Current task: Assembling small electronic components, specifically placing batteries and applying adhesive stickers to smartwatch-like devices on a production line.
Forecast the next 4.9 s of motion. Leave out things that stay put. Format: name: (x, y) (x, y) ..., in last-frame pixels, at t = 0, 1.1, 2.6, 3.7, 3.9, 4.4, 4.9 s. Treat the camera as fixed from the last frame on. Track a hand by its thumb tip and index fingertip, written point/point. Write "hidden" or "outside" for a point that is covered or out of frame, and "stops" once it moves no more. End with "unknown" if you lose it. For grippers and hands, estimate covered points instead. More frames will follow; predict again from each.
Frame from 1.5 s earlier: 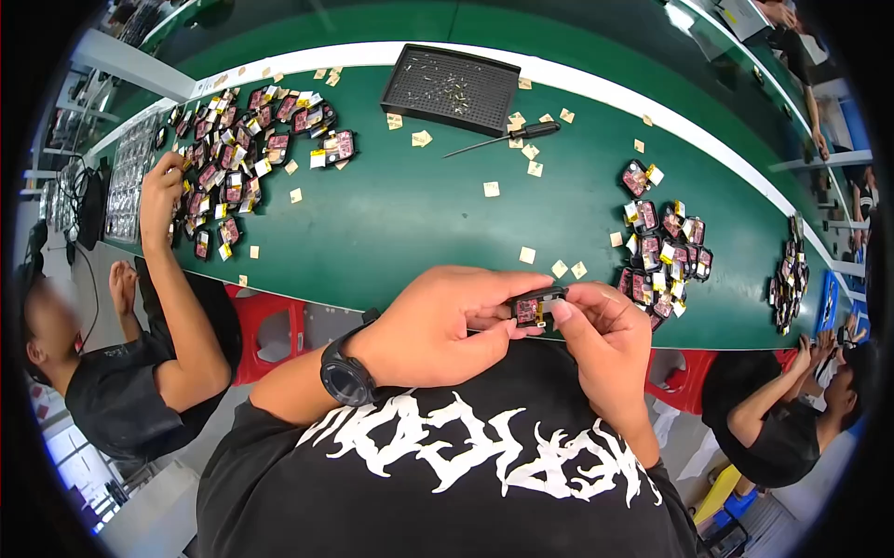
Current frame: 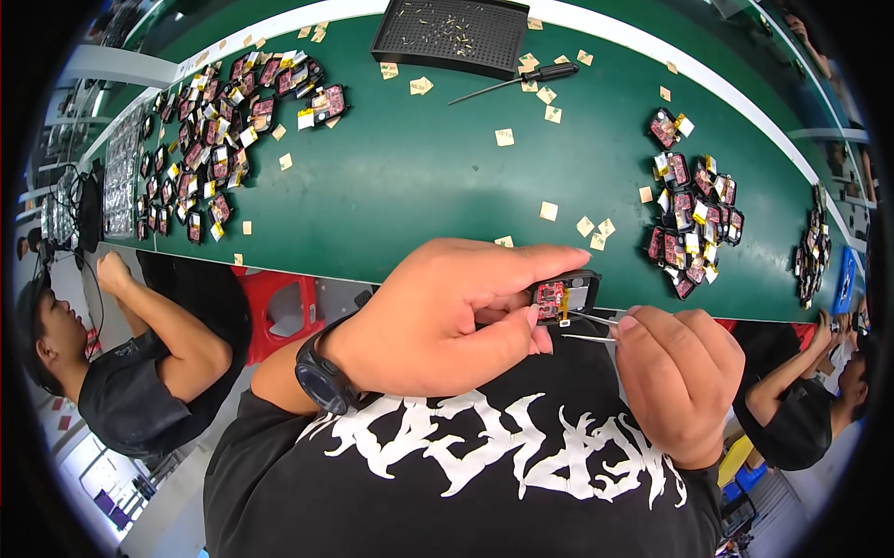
open smartwatch case with red circuit board: (564, 297) (563, 332) (559, 349) (548, 332) (547, 335) (547, 339) (551, 342)
metal tweezers: (592, 328) (574, 362) (568, 374) (562, 370) (560, 370) (556, 370) (567, 366)
left hand: (516, 311)/(577, 258) (521, 338)/(582, 298) (510, 351)/(574, 323) (505, 339)/(568, 299) (500, 338)/(572, 298) (496, 339)/(566, 310) (489, 338)/(565, 309)
right hand: (633, 335)/(638, 319) (616, 360)/(615, 346) (611, 377)/(610, 354) (597, 372)/(606, 357) (596, 370)/(599, 354) (590, 387)/(597, 359) (599, 369)/(609, 348)

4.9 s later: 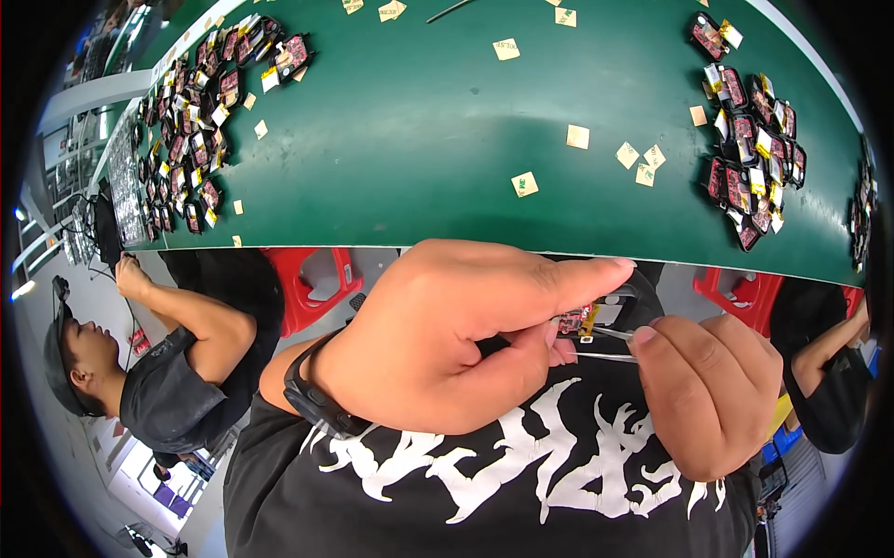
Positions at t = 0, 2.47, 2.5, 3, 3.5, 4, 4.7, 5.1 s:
open smartwatch case with red circuit board: (588, 317) (585, 340) (584, 340) (577, 324) (449, 224) (293, 265) (312, 261) (321, 279)
metal tweezers: (609, 345) (601, 361) (601, 362) (597, 344) (600, 278) (500, 336) (439, 285) (430, 272)
left hand: (509, 311)/(607, 272) (509, 335)/(603, 305) (508, 336)/(603, 306) (532, 334)/(605, 292) (428, 243)/(455, 189) (283, 297)/(280, 214) (295, 298)/(308, 200) (297, 297)/(319, 228)
right hand: (649, 348)/(663, 326) (641, 370)/(640, 346) (641, 371)/(639, 346) (640, 361)/(636, 337) (628, 292)/(628, 285) (463, 333)/(512, 317) (450, 309)/(420, 268) (436, 330)/(426, 261)

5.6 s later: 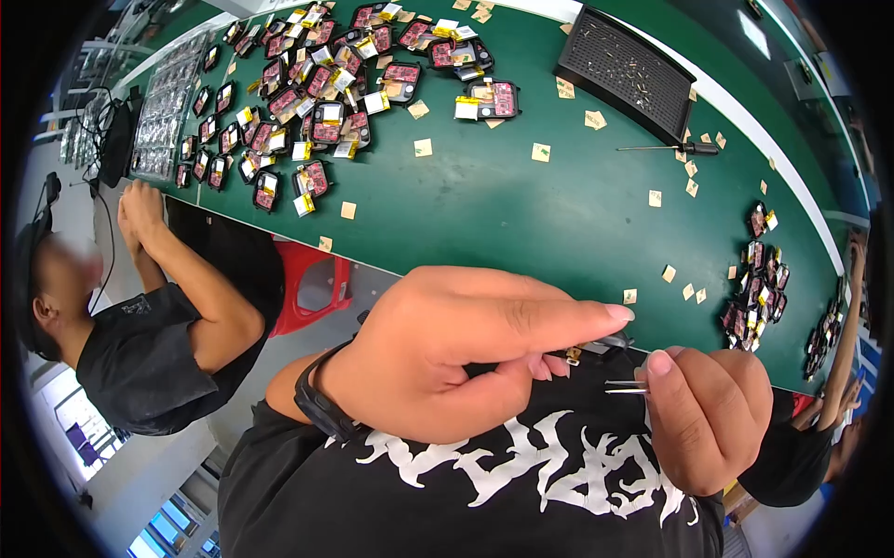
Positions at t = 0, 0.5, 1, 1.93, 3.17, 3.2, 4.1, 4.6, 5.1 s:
metal tweezers: (631, 386) (616, 370) (603, 371) (604, 375) (589, 380) (587, 382) (589, 384) (581, 386) (579, 388)
left hand: (505, 338)/(610, 317) (511, 348)/(618, 303) (529, 357)/(613, 307) (545, 365)/(588, 303) (548, 363)/(589, 300) (547, 364)/(588, 302) (542, 368)/(584, 310) (539, 370)/(585, 315) (540, 373)/(587, 317)
right hand: (648, 375)/(661, 360) (649, 359)/(662, 353) (628, 368)/(638, 355) (636, 381)/(643, 358) (615, 387)/(625, 353) (615, 389)/(624, 354) (610, 390)/(621, 357) (612, 409)/(612, 365) (605, 415)/(608, 370)

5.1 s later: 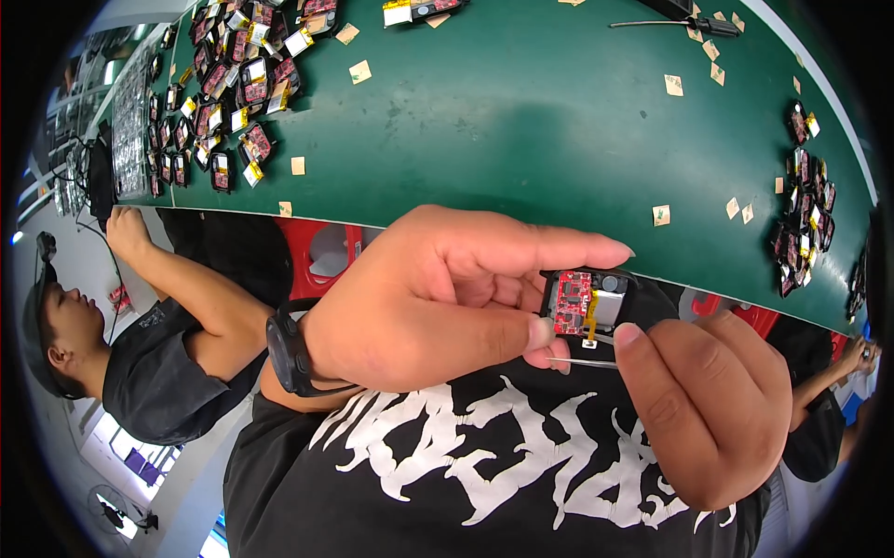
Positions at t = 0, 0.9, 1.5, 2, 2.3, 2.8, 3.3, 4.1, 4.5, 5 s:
open smartwatch case with red circuit board: (587, 304) (578, 303) (556, 273) (574, 277) (591, 289) (248, 126) (177, 104) hidden hidden hidden
metal tweezers: (601, 352) (593, 350) (625, 339) (640, 340) (635, 339) hidden hidden (749, 322) (771, 301) (769, 270)
open smartwatch case with red circuit board: hidden hidden hidden hidden hidden (789, 279) (777, 257) (762, 258) (758, 222) (760, 225)
left hand: (543, 336)/(605, 249) (535, 332)/(595, 253) (549, 304)/(574, 236) (517, 291)/(586, 230) (507, 285)/(599, 234) (244, 135)/(233, 114) (182, 97)/(176, 102) (755, 247)/(749, 218) (752, 241)/(762, 191) (753, 236)/(768, 206)
right hand: (638, 384)/(639, 327) (639, 376)/(635, 323) (664, 366)/(673, 315) (655, 344)/(664, 316) (651, 341)/(664, 318) (776, 272)/(792, 246) (772, 268)/(788, 236) (757, 299)/(774, 284) (776, 300)/(770, 280) (762, 273)/(766, 281)

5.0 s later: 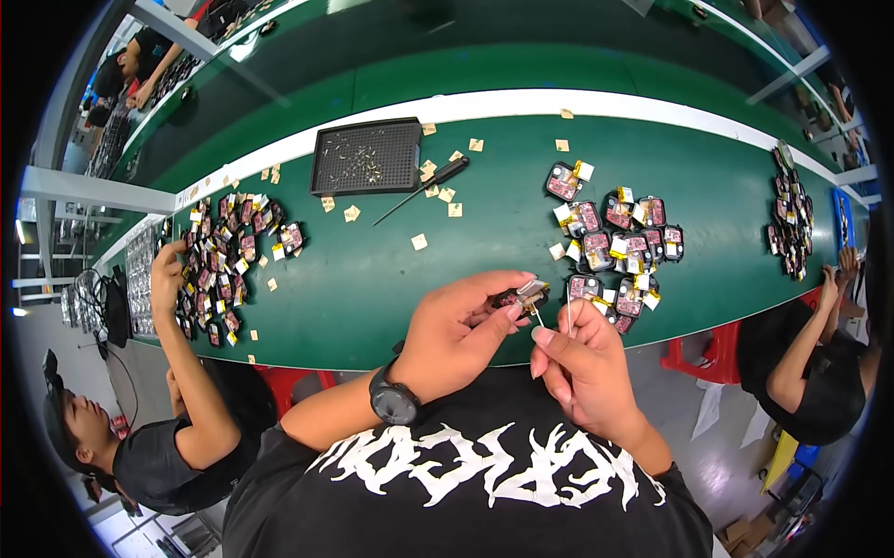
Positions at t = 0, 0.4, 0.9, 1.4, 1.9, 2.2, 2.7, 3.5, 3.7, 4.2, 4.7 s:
metal tweezers: (556, 324) (553, 320) (554, 316) hidden hidden hidden hidden hidden hidden hidden (594, 316)
open smartwatch case with red circuit board: (520, 297) (504, 300) (504, 307) (506, 308) (508, 326) (506, 317) (500, 322) (386, 278) (242, 271) (180, 276) hidden
square tan adhesive backing paper: hidden (546, 292) (548, 302) (561, 312) (574, 289) (541, 289) stops
left hand: (512, 309)/(526, 278) (499, 307)/(510, 272) (502, 319)/(512, 289) (502, 320)/(519, 293) (498, 342)/(519, 307) (497, 336)/(515, 298) (488, 338)/(511, 306) (380, 289)/(390, 277) (240, 282)/(238, 270) (178, 267)/(183, 277) (516, 380)/(506, 333)
right hand: (542, 330)/(562, 333) (539, 328)/(562, 332) (530, 320)/(534, 305) (522, 324)/(530, 320) (518, 329)/(529, 317) (521, 322)/(526, 317) (516, 333)/(515, 328) (543, 305)/(523, 313) (535, 303)/(526, 345) (535, 321)/(508, 324) (635, 306)/(606, 282)

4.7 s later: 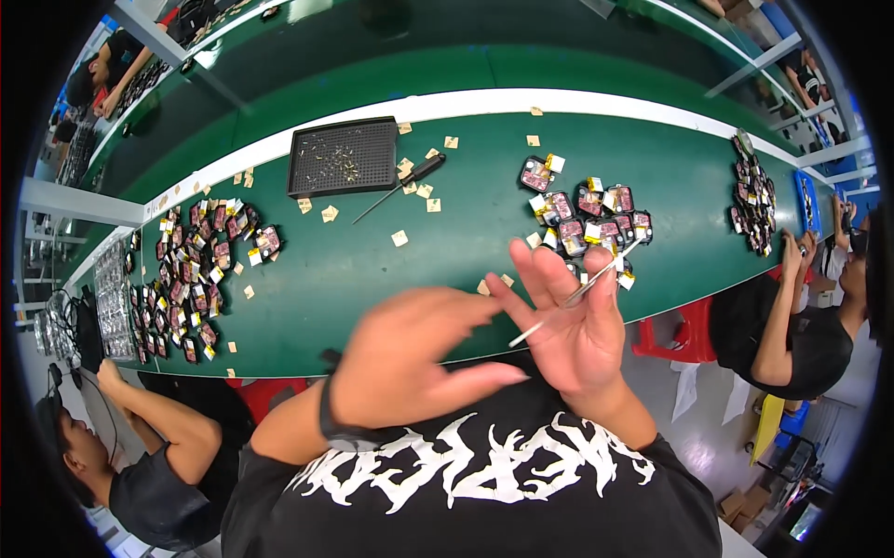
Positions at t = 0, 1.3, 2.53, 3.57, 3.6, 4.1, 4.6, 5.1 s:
metal tweezers: (577, 293) (587, 342) (604, 335) hidden hidden (626, 321) (561, 344) (476, 292)
open smartwatch case with red circuit board: hidden hidden hidden (605, 241) (606, 238) (606, 203) (472, 257) (434, 274)
left hand: (509, 362)/(495, 317) (506, 358)/(517, 347) (534, 373)/(536, 350) (591, 254)/(616, 231) (591, 253)/(617, 231) (607, 231)/(611, 176) (448, 260)/(489, 240) (410, 270)/(444, 260)
right hand: (614, 280)/(587, 260) (619, 359)/(624, 328) (612, 355)/(599, 330) (624, 316)/(622, 306) (623, 317)/(622, 306) (626, 326)/(623, 312) (552, 323)/(558, 307) (462, 306)/(484, 305)

